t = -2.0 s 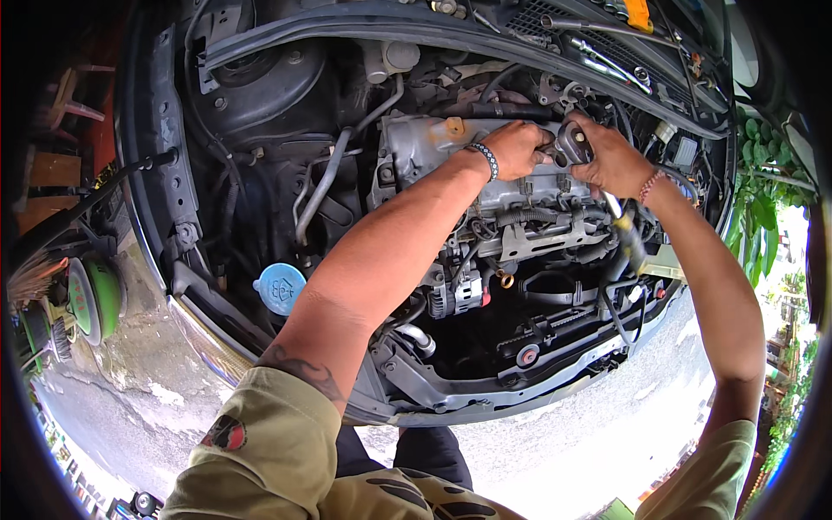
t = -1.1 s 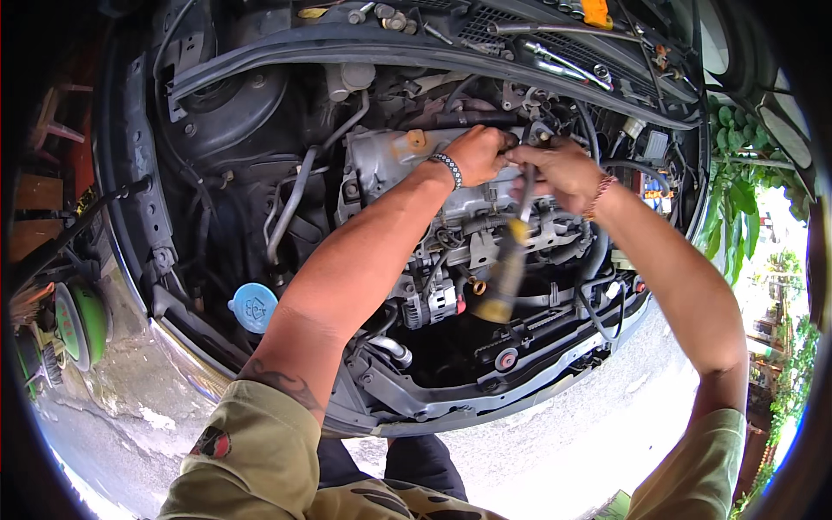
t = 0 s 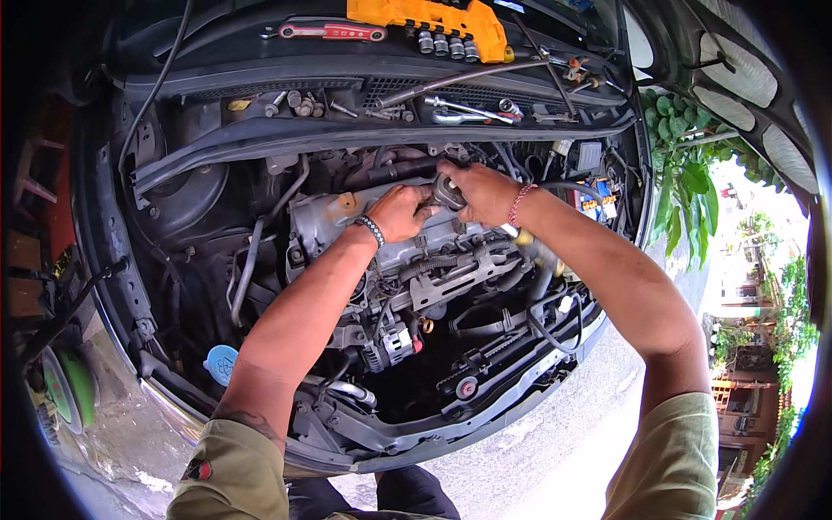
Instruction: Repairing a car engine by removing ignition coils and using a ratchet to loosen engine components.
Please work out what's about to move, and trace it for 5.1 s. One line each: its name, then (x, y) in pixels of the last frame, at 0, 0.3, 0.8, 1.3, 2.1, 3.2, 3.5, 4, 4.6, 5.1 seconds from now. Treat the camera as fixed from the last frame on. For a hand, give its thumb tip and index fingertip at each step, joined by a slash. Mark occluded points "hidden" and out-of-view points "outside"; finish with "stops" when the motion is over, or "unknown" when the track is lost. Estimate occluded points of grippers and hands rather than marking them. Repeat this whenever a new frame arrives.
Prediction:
ratchet wrench with yellow and black handle: (511, 230) (436, 269) (453, 198) (439, 263) (442, 264) (477, 261) (465, 264) (440, 260) (442, 260) (447, 193)
right hand: (464, 217)/(445, 168) (426, 215)/(434, 203) (468, 209)/(441, 166) (425, 209)/(428, 201) (417, 208)/(422, 206) (441, 214)/(435, 190) (440, 209)/(439, 192) (429, 205)/(434, 199) (422, 193)/(431, 197) (465, 202)/(441, 165)

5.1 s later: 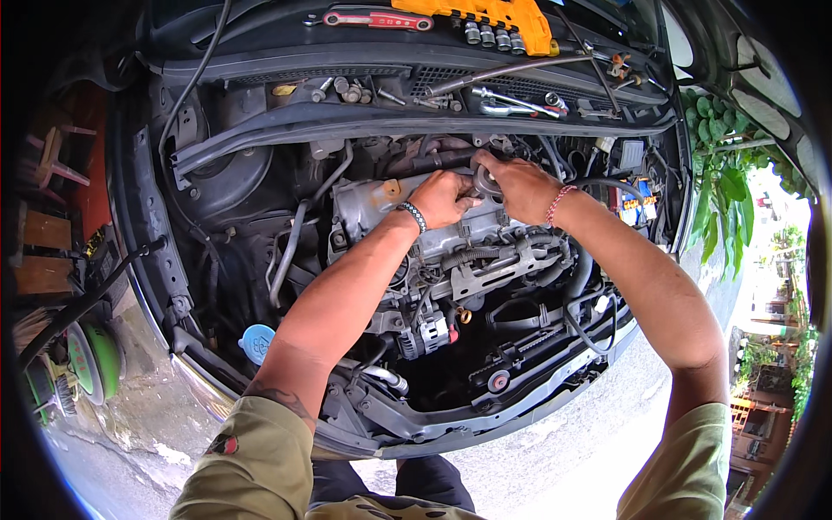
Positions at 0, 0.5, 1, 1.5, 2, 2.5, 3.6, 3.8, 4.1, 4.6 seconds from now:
ratchet wrench with yellow and black handle: (491, 185) (548, 231) (581, 237) (604, 264) (533, 244) (532, 179) (587, 226) (589, 228) (600, 206) (524, 238)
left hand: (472, 202)/(472, 194) (472, 204)/(472, 195) (494, 181)/(502, 169) (556, 189)/(565, 173) (507, 188)/(513, 179) (521, 154)/(518, 148) (563, 142)/(553, 157) (564, 145)/(554, 162) (566, 149)/(557, 161) (525, 119)/(545, 148)
right hand: (509, 195)/(486, 157) (506, 201)/(487, 165) (517, 183)/(528, 151) (581, 195)/(599, 174) (521, 185)/(534, 165) (521, 195)/(546, 148) (585, 242)/(601, 246) (586, 244)/(604, 241) (600, 216)/(613, 203) (498, 266)/(523, 242)

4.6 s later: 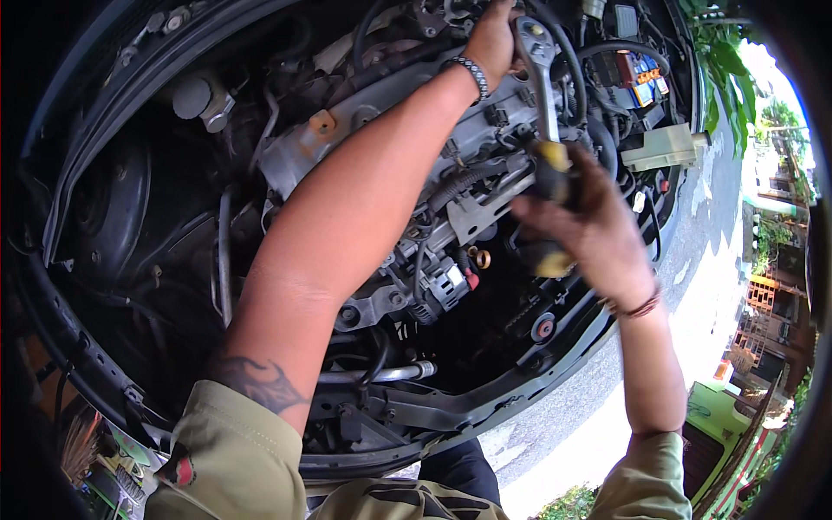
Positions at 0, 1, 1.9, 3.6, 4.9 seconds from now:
ratchet wrench with yellow and black handle: (550, 140) (497, 120) (538, 150) (542, 70) (545, 151)
left hand: outside/(539, 20) (518, 58)/(516, 51) (511, 64)/(516, 67) (524, 92)/(515, 83) (514, 80)/(517, 75)
right hand: (528, 190)/(551, 146) (487, 171)/(482, 169) (534, 199)/(538, 186) (568, 91)/(523, 38) (534, 89)/(515, 26)

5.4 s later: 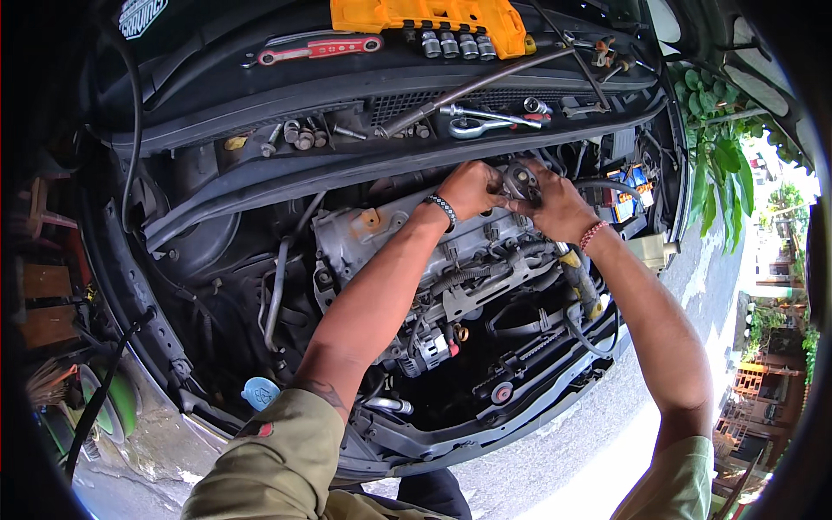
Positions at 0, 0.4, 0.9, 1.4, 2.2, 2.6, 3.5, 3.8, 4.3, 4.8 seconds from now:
ratchet wrench with yellow and black handle: (563, 248) (550, 256) (548, 254) (545, 255) (543, 255) (592, 247) (637, 253) (638, 254) (577, 242) (566, 252)
left hand: (504, 202)/(497, 193) (504, 201)/(511, 193) (504, 199)/(509, 185) (494, 204)/(499, 191) (498, 205)/(500, 193) (497, 182)/(509, 172) (483, 187)/(491, 178) (483, 186)/(490, 176) (485, 188)/(494, 177) (524, 165)/(529, 162)
right hand: (518, 205)/(522, 158) (512, 208)/(515, 163) (508, 206)/(519, 164) (505, 205)/(519, 160) (504, 204)/(511, 161) (550, 199)/(561, 156) (616, 182)/(630, 158) (611, 180)/(627, 153) (551, 183)/(560, 152) (548, 195)/(560, 157)

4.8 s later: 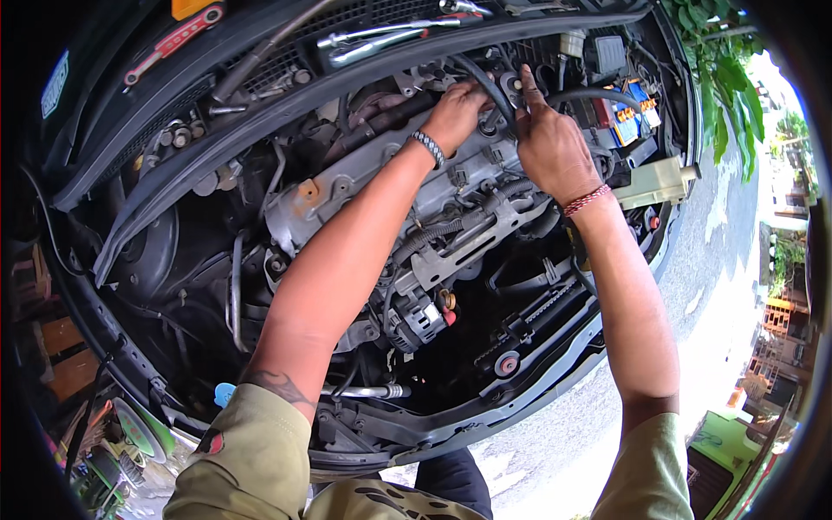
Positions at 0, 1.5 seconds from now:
ratchet wrench with yellow and black handle: (559, 188) (591, 129)
left hand: (488, 91)/(497, 87) (527, 59)/(530, 69)
right hand: (523, 120)/(530, 73) (591, 141)/(603, 130)

